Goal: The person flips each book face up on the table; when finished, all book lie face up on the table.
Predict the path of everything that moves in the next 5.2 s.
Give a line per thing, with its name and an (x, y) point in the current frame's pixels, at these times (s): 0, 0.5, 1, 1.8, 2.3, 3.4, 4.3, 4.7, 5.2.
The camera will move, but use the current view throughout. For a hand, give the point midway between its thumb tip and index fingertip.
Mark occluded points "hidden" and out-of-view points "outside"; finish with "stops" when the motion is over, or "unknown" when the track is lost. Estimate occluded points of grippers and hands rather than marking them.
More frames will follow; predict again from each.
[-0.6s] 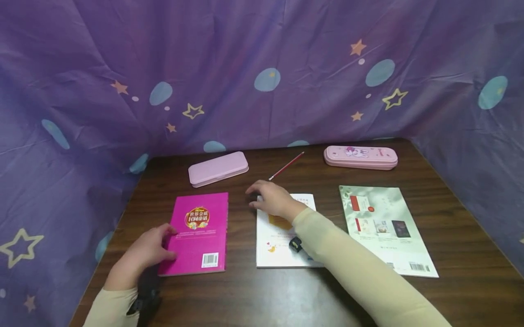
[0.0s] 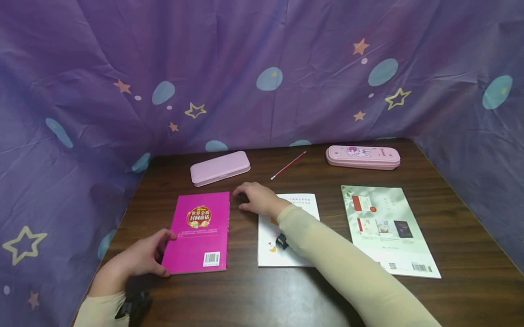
magenta fairy tale book: (199, 230) (199, 230) (200, 231) (199, 222) (199, 210) (197, 193) (196, 193) (197, 206) (202, 219)
left hand: (183, 254) (181, 253) (181, 252) (179, 248) (171, 237) (155, 209) (155, 207) (158, 215) (167, 231)
right hand: (245, 200) (238, 200) (237, 201) (239, 196) (243, 190) (248, 173) (247, 176) (247, 190) (245, 197)

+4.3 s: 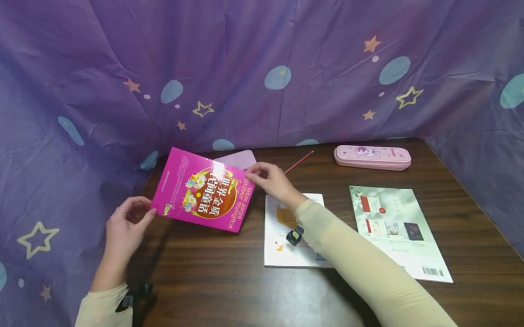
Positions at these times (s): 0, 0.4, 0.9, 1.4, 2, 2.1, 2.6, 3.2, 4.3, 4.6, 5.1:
magenta fairy tale book: (203, 192) (204, 204) (208, 218) (211, 222) stops
left hand: (163, 205) (165, 214) (175, 229) (178, 238) (180, 234) (182, 229) (188, 208) (192, 202) (180, 227) (178, 235) (178, 248)
right hand: (254, 175) (253, 189) (252, 196) (250, 200) (251, 203) (252, 206) (252, 225) (249, 238) (253, 215) (252, 209) (249, 199)

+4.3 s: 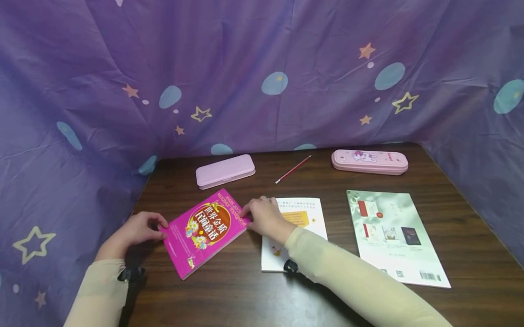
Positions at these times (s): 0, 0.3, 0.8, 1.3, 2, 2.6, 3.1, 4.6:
left hand: (177, 231) (175, 239) (176, 252) (182, 257) (208, 238) (242, 231) (264, 245) (272, 261)
right hand: (251, 219) (250, 213) (246, 203) (244, 200) (276, 200) (311, 198) (321, 202) (325, 204)

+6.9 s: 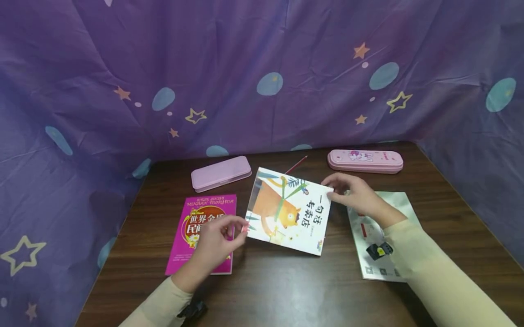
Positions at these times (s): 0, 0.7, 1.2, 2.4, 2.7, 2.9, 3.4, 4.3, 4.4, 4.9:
white book with orange bear cover: (289, 211) (290, 228) stops
left hand: (255, 227) (262, 245) (264, 252) (262, 215) (262, 209) (263, 209) (262, 213) (258, 233) (258, 236) (261, 246)
right hand: (330, 188) (324, 203) (319, 205) (329, 232) (330, 239) (331, 245) (332, 244) (335, 220) (334, 218) (328, 208)

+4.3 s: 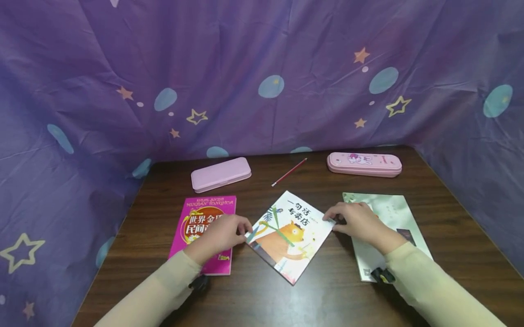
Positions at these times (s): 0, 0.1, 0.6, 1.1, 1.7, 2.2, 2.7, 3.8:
left hand: (257, 234) (257, 237) (260, 247) (266, 256) (275, 247) (307, 249) (343, 254) (366, 266)
right hand: (334, 222) (333, 220) (327, 210) (320, 201) (330, 203) (372, 199) (403, 202) (407, 206)

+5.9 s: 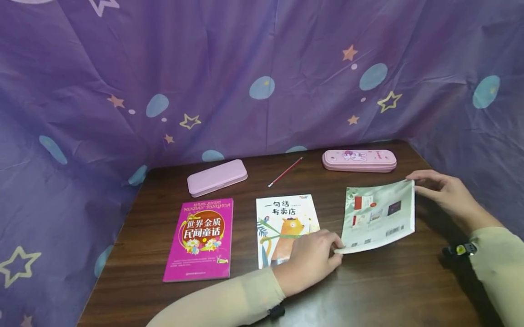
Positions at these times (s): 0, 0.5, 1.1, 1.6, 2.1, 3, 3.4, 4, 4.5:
white magazine with pale green back: (379, 216) (375, 203) (378, 202) (380, 221) (379, 225) (380, 226) (377, 226) (376, 223) (380, 227)
left hand: (345, 247) (343, 236) (343, 232) (349, 243) (354, 252) (334, 217) (332, 208) (332, 213) (335, 229)
right hand: (412, 183) (419, 171) (412, 171) (402, 194) (396, 196) (415, 218) (427, 232) (427, 226) (423, 212)

